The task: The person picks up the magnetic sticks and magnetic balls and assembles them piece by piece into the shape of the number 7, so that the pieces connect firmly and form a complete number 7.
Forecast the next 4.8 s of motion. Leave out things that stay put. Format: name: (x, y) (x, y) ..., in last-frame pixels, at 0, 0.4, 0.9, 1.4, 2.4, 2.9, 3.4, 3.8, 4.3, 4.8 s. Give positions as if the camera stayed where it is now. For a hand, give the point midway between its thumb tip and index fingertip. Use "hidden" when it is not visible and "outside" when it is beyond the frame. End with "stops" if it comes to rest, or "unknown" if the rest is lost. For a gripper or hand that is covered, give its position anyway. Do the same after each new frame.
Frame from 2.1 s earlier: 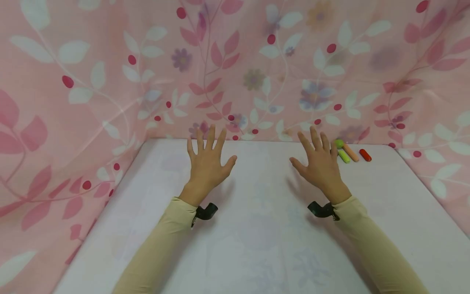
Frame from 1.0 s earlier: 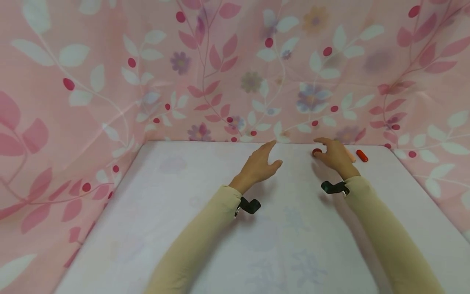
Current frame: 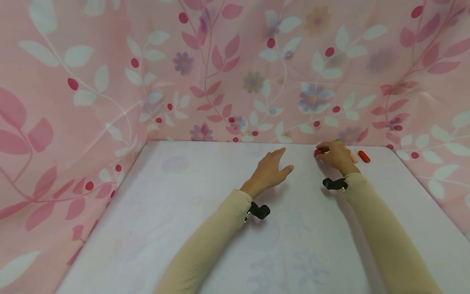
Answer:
red magnetic ball: (319, 153) (320, 149) (310, 148) (299, 148) (270, 158) (257, 165) (242, 171) stops
left hand: (288, 157) (290, 156) (292, 152) (282, 153) (248, 158) (231, 159) (223, 161) (226, 164) (231, 165) (242, 170)
right hand: (316, 152) (317, 149) (309, 147) (296, 147) (267, 158) (253, 164) (240, 172) (238, 173) (247, 167) (266, 166)

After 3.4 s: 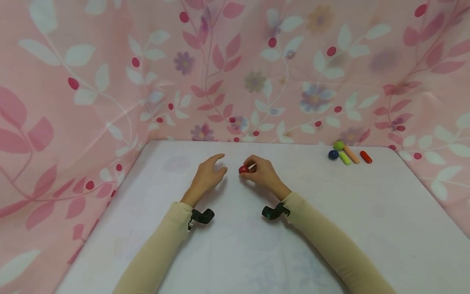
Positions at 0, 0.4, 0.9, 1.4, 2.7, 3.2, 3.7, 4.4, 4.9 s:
left hand: (223, 161) (227, 164) (232, 166) (243, 170) (241, 174) stops
right hand: (241, 172) (238, 173) (247, 167) (267, 166) (273, 171) (272, 174) (272, 174) (281, 164) (295, 155)

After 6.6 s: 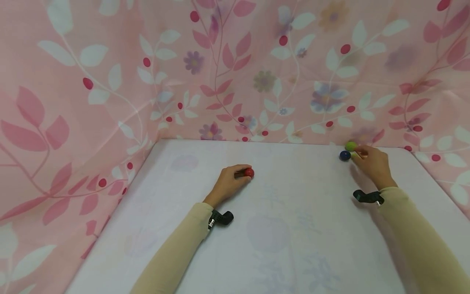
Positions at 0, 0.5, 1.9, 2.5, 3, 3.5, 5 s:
yellow-green magnetic stick: (357, 158) (357, 158) (359, 152) (357, 147) (353, 145) (342, 143) (324, 144)
right hand: (354, 153) (354, 156) (358, 153) (355, 147) (350, 142) (341, 141) (322, 144)

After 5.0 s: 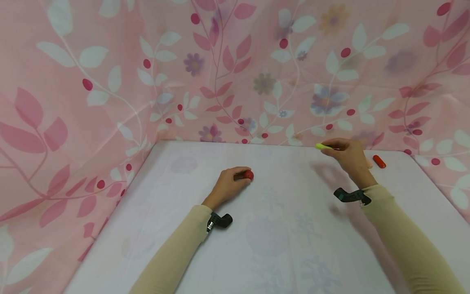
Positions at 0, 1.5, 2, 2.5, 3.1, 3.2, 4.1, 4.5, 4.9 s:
yellow-green magnetic stick: (324, 147) (306, 157) (301, 159) (295, 161) (290, 164) (289, 164) (283, 167) (281, 167) (278, 170)
right hand: (322, 146) (303, 157) (299, 159) (293, 162) (288, 164) (287, 164) (280, 168) (277, 168) (274, 170)

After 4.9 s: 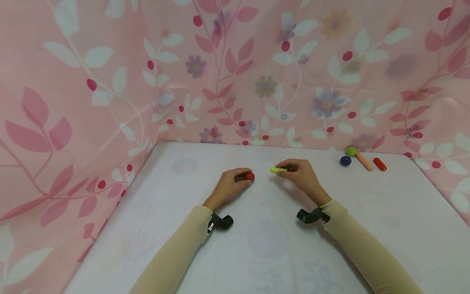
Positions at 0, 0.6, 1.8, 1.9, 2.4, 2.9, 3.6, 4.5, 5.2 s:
yellow-green magnetic stick: (278, 170) (274, 173) (265, 176) stops
right hand: (275, 171) (271, 173) (262, 178) (262, 178) (260, 178) (260, 179) (269, 178) (274, 181) (275, 181)

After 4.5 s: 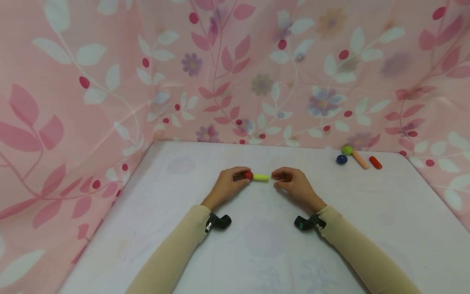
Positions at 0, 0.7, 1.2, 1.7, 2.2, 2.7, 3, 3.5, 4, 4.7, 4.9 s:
right hand: (271, 180) (272, 180) (273, 177) (279, 171) (292, 166) (303, 160) (311, 157) (323, 154) (331, 154) (342, 150) (345, 152)

